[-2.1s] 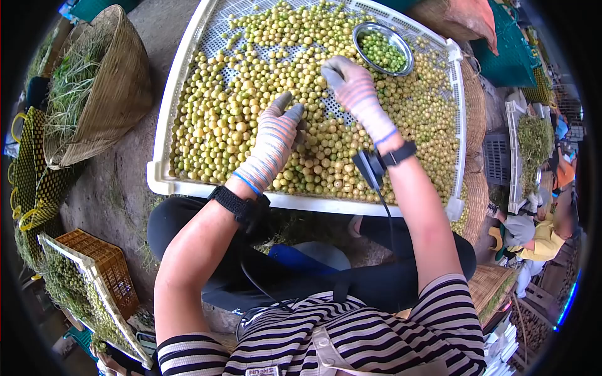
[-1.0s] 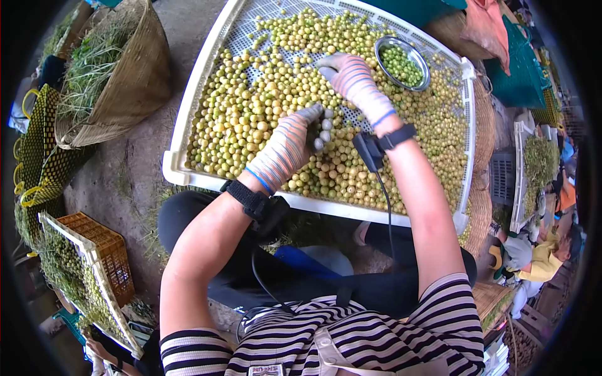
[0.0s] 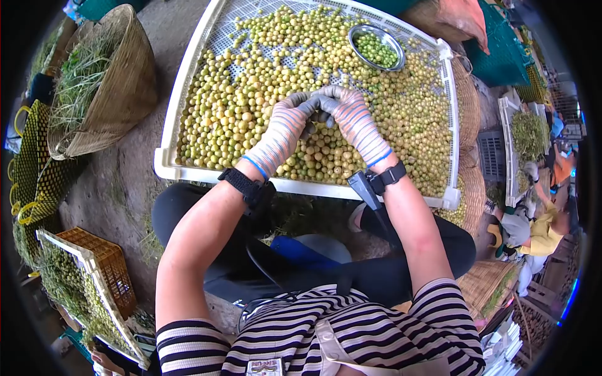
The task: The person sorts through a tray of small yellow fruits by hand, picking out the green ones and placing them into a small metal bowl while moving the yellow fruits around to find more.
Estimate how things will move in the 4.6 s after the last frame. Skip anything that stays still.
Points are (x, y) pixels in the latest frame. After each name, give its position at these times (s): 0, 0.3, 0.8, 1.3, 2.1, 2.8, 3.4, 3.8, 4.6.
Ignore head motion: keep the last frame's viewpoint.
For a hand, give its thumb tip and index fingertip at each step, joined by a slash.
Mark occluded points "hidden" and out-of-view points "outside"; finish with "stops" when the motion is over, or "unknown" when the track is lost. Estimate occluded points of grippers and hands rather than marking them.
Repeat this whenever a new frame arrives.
handful of green fruits: hidden hidden hidden hidden hidden hidden (313, 144) (341, 149) (346, 149)
left hand: (317, 97)/(321, 102) (310, 101)/(306, 95) (273, 97)/(275, 97) (287, 98)/(288, 106) (284, 108)/(285, 107) (292, 98)/(291, 99) (325, 117)/(332, 119) (351, 125)/(357, 130) (352, 124)/(357, 131)
right hand: (318, 98)/(315, 98) (329, 126)/(331, 132) (333, 103)/(324, 94) (326, 96)/(328, 93) (274, 74)/(277, 69) (302, 94)/(301, 96) (382, 125)/(378, 117) (386, 110)/(385, 111) (361, 134)/(364, 129)

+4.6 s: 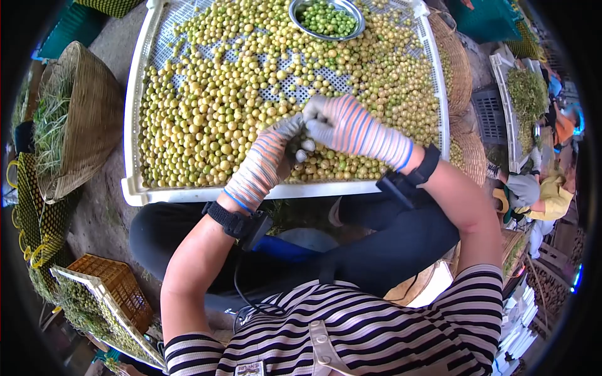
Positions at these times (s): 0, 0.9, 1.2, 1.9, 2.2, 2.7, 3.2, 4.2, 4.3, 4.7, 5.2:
handful of green fruits: (296, 147) (304, 142) (295, 137) (299, 143) (297, 142) hidden hidden (310, 154) stops
left hand: (298, 116)/(308, 123) (303, 108)/(312, 127) (296, 106)/(307, 110) (297, 111)/(312, 117) (293, 104)/(310, 112) (311, 123)/(320, 137) (323, 140)/(325, 146) (320, 128)/(329, 131) (321, 130)/(328, 133) (318, 129)/(325, 132) (316, 130)/(321, 123)
right hand: (309, 127)/(313, 119) (340, 64)/(339, 60) (316, 102)/(318, 100) (321, 78)/(328, 73) (304, 119)/(307, 110) (327, 137)/(327, 129) (331, 151)/(336, 146) (356, 87)/(346, 82) (357, 86)/(350, 81) (358, 85)/(356, 79) (340, 106)/(343, 103)

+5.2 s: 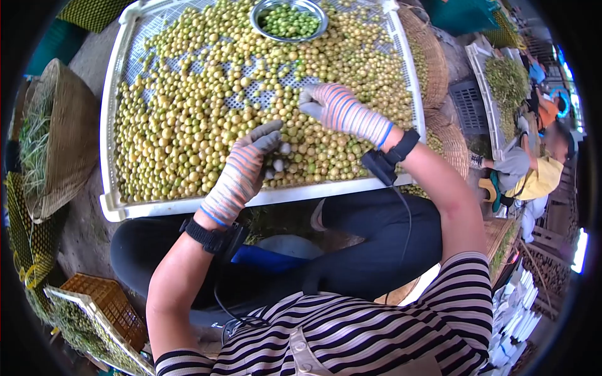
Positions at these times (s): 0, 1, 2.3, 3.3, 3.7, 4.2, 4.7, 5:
handful of green fruits: (271, 161) (264, 158) (275, 162) (266, 157) (266, 149) (257, 144) (251, 150) (251, 150)
left hand: (276, 134)/(284, 126) (269, 128)/(279, 131) (280, 133)/(288, 140) (266, 127)/(282, 136) (254, 120)/(276, 126) (239, 122)/(260, 124) (236, 123)/(258, 127) (237, 122)/(260, 129)
right hand: (304, 107)/(307, 104) (369, 99)/(372, 96) (292, 135)/(293, 127) (318, 79)/(314, 74) (286, 78)/(283, 74) (264, 104)/(264, 100) (268, 95)/(271, 92) (227, 78)/(218, 57)

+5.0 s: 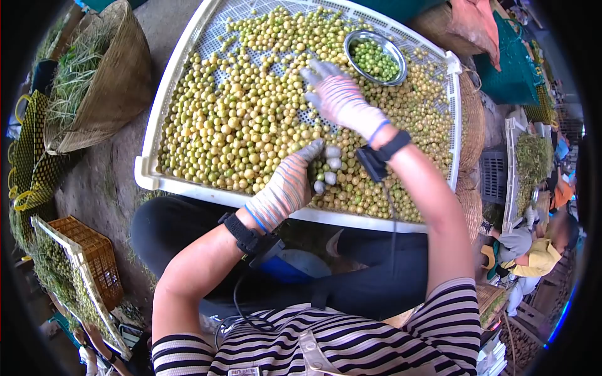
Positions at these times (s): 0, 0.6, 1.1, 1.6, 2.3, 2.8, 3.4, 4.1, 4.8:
small metal bowl: (375, 57) (375, 57) (375, 57) (375, 57) (377, 56) (307, 69) (301, 77) stops
handful of green fruits: (321, 170) (310, 171) (300, 166) (300, 159) (314, 143) (305, 71) hidden hidden hidden
left hand: (317, 140)/(335, 154) (309, 143)/(325, 155) (291, 136)/(310, 143) (294, 133)/(310, 143) (307, 115)/(325, 124) (308, 48)/(322, 47) (364, 145)/(364, 123) (362, 129)/(361, 117) (366, 120)/(366, 117)
right hand: (310, 93)/(306, 69) (335, 77)/(337, 77) (316, 122)/(320, 124) (321, 82)/(321, 79) (394, 67)/(390, 85) (329, 77)/(327, 95) (385, 121)/(385, 118) (367, 100)/(369, 89) (373, 123)/(370, 113)

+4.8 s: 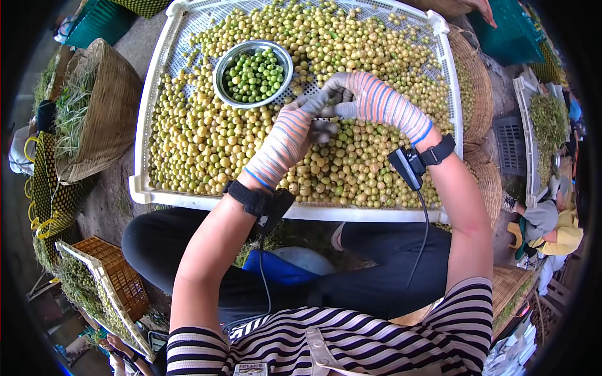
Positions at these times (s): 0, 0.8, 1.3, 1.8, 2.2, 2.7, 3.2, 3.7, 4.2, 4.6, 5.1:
small metal bowl: (253, 74) (253, 74) (253, 74) (249, 71) (246, 55) stops
left hand: (323, 101)/(325, 98) (315, 114)/(324, 116) (320, 105)/(324, 97) (261, 88)/(277, 94) (290, 90)/(295, 91) (285, 85)/(285, 83) (294, 79)/(292, 76) (254, 63)/(253, 45) (300, 89)/(303, 82) (315, 85)/(324, 79) (317, 82)/(317, 77)
right hand: (338, 103)/(333, 93) (330, 61)/(331, 56) (331, 109)/(336, 110) (336, 62)/(334, 58) (345, 71)/(348, 69) (326, 236)/(310, 228) (339, 71)/(343, 69) (320, 67)/(323, 62) (340, 75)/(341, 74) (333, 144)/(333, 140) (335, 174)/(339, 168)

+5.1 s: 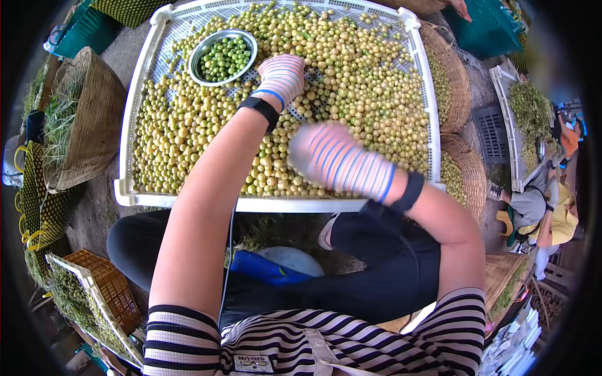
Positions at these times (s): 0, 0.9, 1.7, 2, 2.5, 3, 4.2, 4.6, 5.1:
left hand: (291, 81)/(291, 76) (310, 99)/(310, 97) (272, 65)/(269, 51) (331, 92)/(328, 80) (329, 86)/(325, 66) (333, 89)/(330, 62) (299, 113)/(296, 108) (279, 121)/(281, 112) (328, 135)/(340, 114)
right hand: (309, 164)/(313, 159) (347, 85)/(344, 82) (342, 88)/(343, 88) (336, 89)/(336, 89) (344, 62)/(352, 62) (340, 77)/(343, 84) (332, 178)/(325, 174) (313, 192)/(317, 178) (382, 109)/(384, 106)

